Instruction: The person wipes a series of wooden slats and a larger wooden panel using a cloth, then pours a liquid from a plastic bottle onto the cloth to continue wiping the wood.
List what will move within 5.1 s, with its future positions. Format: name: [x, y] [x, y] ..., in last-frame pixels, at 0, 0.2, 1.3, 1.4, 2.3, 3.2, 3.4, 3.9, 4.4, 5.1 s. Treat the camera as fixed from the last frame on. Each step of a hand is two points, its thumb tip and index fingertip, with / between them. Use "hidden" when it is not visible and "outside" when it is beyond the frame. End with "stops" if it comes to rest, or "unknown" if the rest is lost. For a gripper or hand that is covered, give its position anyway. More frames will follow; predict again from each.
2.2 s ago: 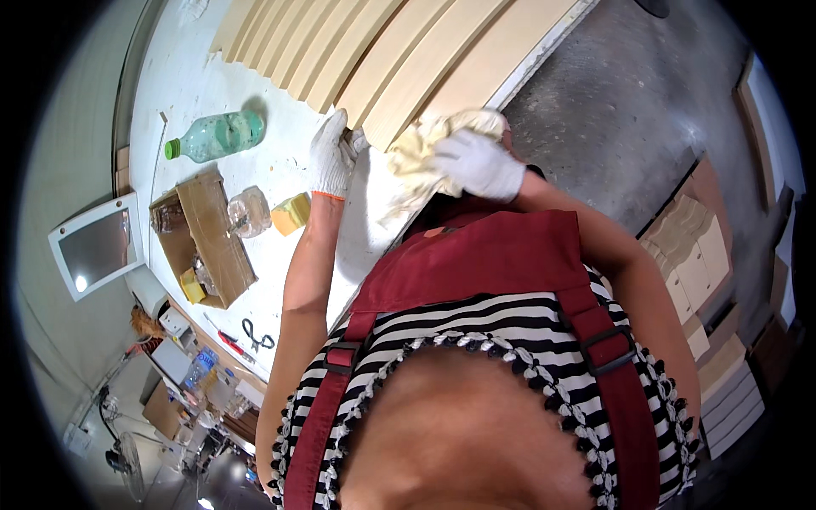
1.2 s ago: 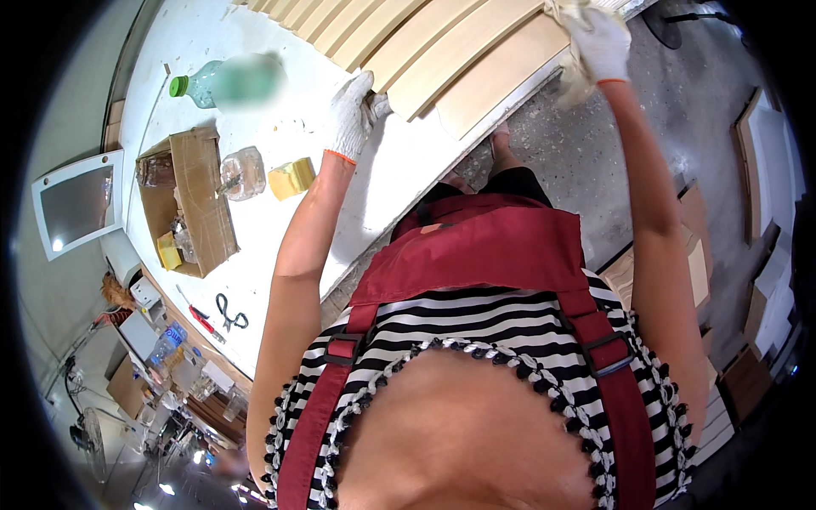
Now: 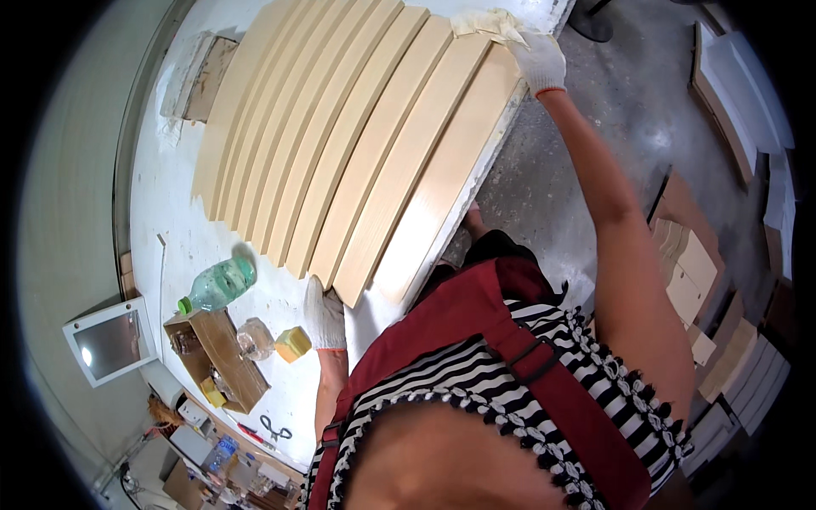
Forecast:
cream wiping cloth: [491, 25] [489, 31] [376, 15] [342, 23] [344, 19] [323, 25] outside [273, 77] [305, 98] [366, 9]
left hand: [310, 283]/[320, 271] [315, 284]/[321, 271] [287, 276]/[286, 258] [287, 267]/[287, 246] [232, 157]/[217, 155] [244, 158]/[213, 158] [238, 154]/[213, 155] [209, 206]/[206, 195] [215, 210]/[214, 199] [249, 207]/[227, 219]
right hand: [510, 42]/[516, 30] [504, 45]/[508, 37] [363, 9]/outside [346, 55]/[342, 42] [349, 6]/[337, 5] [339, 5]/[332, 2] outside [282, 90]/[265, 64] [297, 83]/[289, 83] outside

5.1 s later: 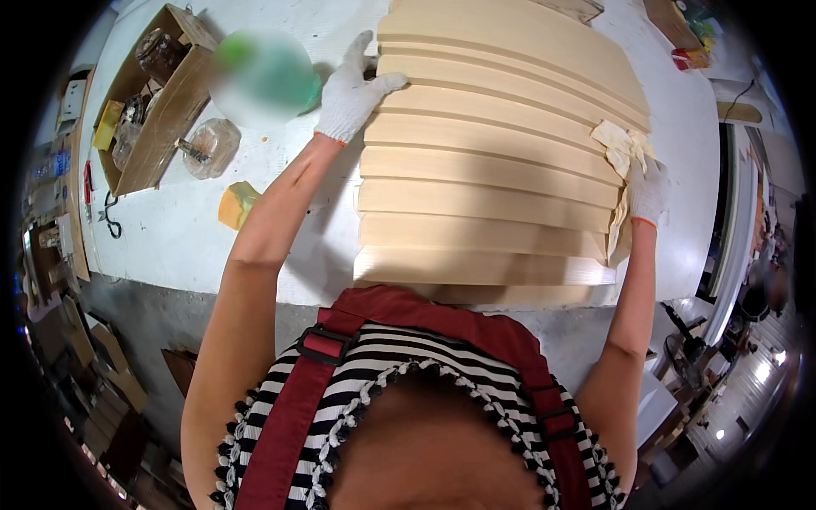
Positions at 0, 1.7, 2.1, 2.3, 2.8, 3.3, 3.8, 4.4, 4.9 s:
cream wiping cloth: [622, 159] [431, 82] [591, 155] [597, 151] [617, 168] [527, 114] [479, 145] [638, 170] [342, 198]
stack of light wooden panels: [516, 48] [532, 37] [531, 36] [528, 36] [524, 46] [524, 46] [530, 53] stops
left hand: [407, 81]/[367, 40] [387, 13]/outside [385, 22]/[378, 3] [383, 25]/[373, 4] [380, 31]/[360, 16] [373, 36]/[353, 17] [374, 36]/[365, 29] [387, 83]/[363, 51] [315, 66]/[353, 60]
right hand: [635, 160]/[644, 153] [426, 89]/[420, 77] [612, 166]/[618, 148] [589, 123]/[597, 120] [636, 138]/[632, 137] [542, 122]/[543, 110] [487, 171]/[477, 155] [650, 194]/[661, 186] [347, 228]/[344, 207]

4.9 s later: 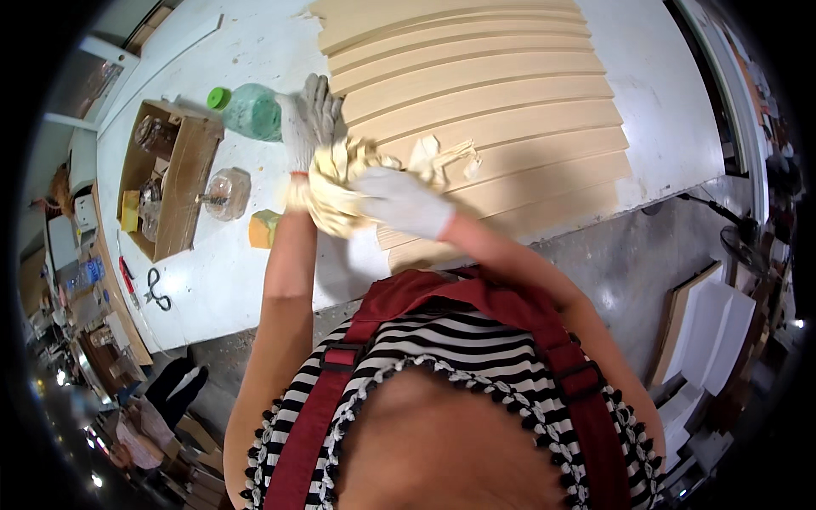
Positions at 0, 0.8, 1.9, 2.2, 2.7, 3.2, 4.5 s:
cream wiping cloth: [347, 182] [380, 184] [662, 153] [476, 121] [668, 127] [600, 123] [609, 196]
green plastic bottle: [251, 111] [251, 111] [251, 111] [251, 111] [251, 111] [251, 111] [357, 156]
left hand: [287, 92]/[316, 79] [302, 186]/[325, 160] [320, 236]/[307, 223] [382, 209]/[339, 185] [382, 209]/[340, 185] [344, 212]/[317, 198] [364, 162]/[305, 105]
right hand: [359, 205]/[352, 191] [403, 183]/[382, 166] [673, 144]/[675, 136] [499, 133]/[489, 131] [681, 135]/[683, 126] [603, 130]/[599, 109] [631, 157]/[616, 138]

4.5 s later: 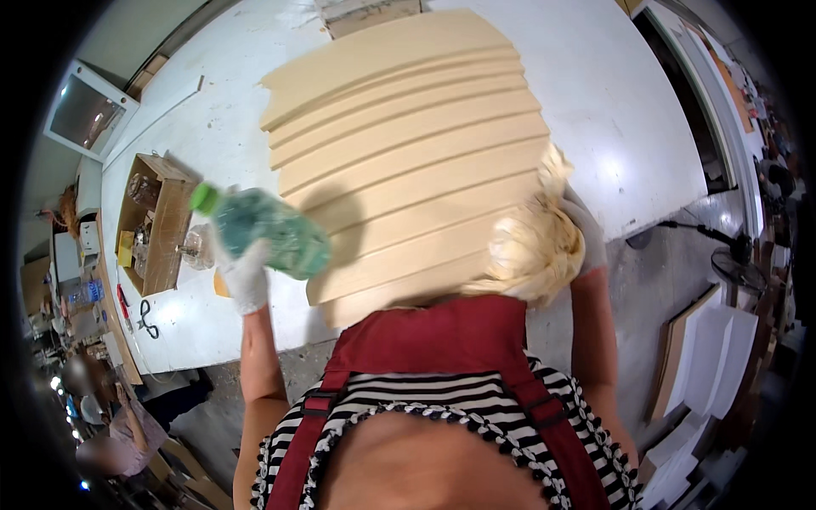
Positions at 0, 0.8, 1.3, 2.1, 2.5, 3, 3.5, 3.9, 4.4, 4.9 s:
cream wiping cloth: [535, 242] [534, 234] [536, 238] [558, 192] [572, 198] [562, 197] [559, 197] [559, 187] [558, 183] [582, 184]
green plastic bottle: [265, 232] [473, 265] [475, 267] [411, 259] [395, 263] [382, 254] [374, 258] [364, 256] [211, 212] [222, 206]
left hand: [266, 237]/[228, 191] [496, 238]/[502, 227] [503, 242]/[505, 230] [422, 286]/[407, 211] [406, 293]/[391, 216] [393, 283]/[373, 209] [382, 285]/[364, 209] [373, 281]/[354, 207] [206, 213]/[179, 195] [230, 189]/[193, 197]
right hand: [556, 196]/[543, 177] [538, 203]/[526, 193] [540, 212]/[529, 199] [560, 159]/[548, 146] [574, 169]/[568, 164] [561, 166]/[551, 154] [556, 162]/[551, 154] [533, 164]/[528, 154] [502, 165]/[497, 161] [586, 153]/[580, 139]

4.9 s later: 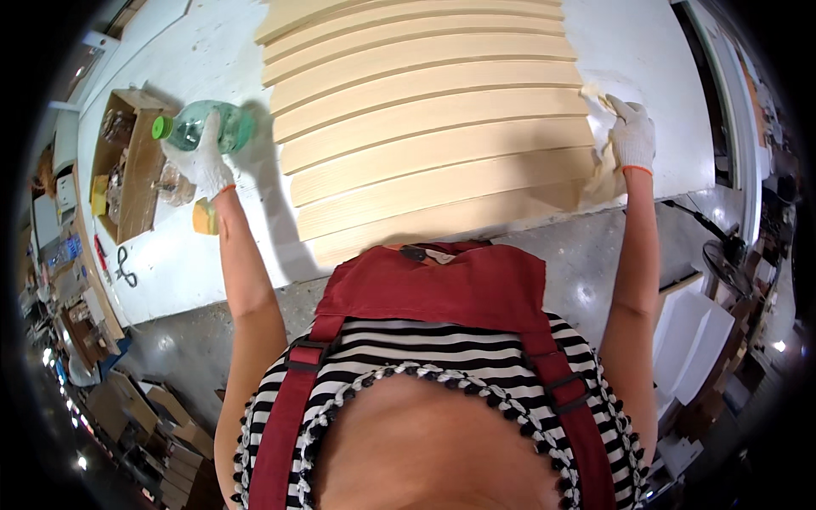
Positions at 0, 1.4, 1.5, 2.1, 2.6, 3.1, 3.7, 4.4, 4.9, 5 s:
cream wiping cloth: [606, 147] [577, 149] [576, 152] [580, 157] [573, 208] [582, 169] [579, 204] [576, 200] [580, 199] [586, 203]
green plastic bottle: [208, 127] [210, 124] [210, 124] [210, 124] [210, 124] [212, 123] [207, 149] [533, 211] stops
left hand: [218, 108]/[176, 120] [294, 175]/[287, 162] [295, 175]/[287, 161] [294, 175]/[287, 161] [269, 171]/[248, 164] [220, 116]/[180, 127] [197, 158]/[178, 129] [553, 187]/[557, 182] [557, 175]/[564, 182] [559, 190]/[563, 184]
right hand: [617, 118]/[612, 102] [532, 124]/[512, 110] [533, 127]/[512, 111] [534, 129]/[514, 111] [588, 171]/[582, 142] [598, 121]/[601, 98] [609, 164]/[596, 141] [595, 167]/[585, 146] [595, 174]/[591, 149] [602, 174]/[600, 148]

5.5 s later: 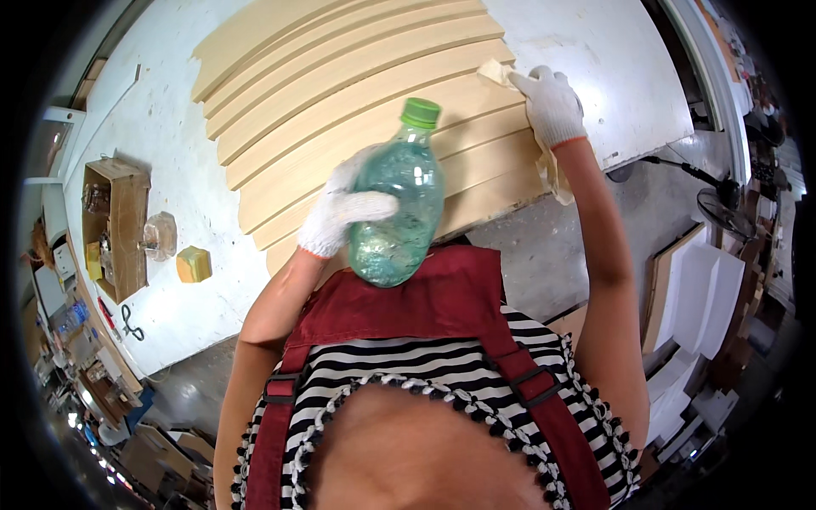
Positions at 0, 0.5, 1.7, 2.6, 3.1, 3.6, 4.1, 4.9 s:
cream wiping cloth: [535, 121] [540, 124] [517, 130] [590, 111] [547, 81] [547, 81] [547, 81] hidden
green plastic bottle: [398, 204] [337, 204] [161, 200] [163, 209] stops
stack of light wooden panels: [300, 28] [300, 28] [300, 28] [300, 28] [300, 28] [300, 28] [298, 23] [299, 3]
left hand: [399, 206]/[403, 153] [308, 205]/[318, 155] [161, 193]/[140, 197] [217, 237]/[188, 239] [232, 222]/[220, 214] [235, 254]/[240, 243] [207, 232]/[207, 220] [264, 1]/[253, 15]
right hand: [534, 96]/[516, 80] [534, 92]/[516, 81] [506, 109]/[490, 96] [611, 78]/[608, 54] [545, 24]/[545, 4] outside outside outside

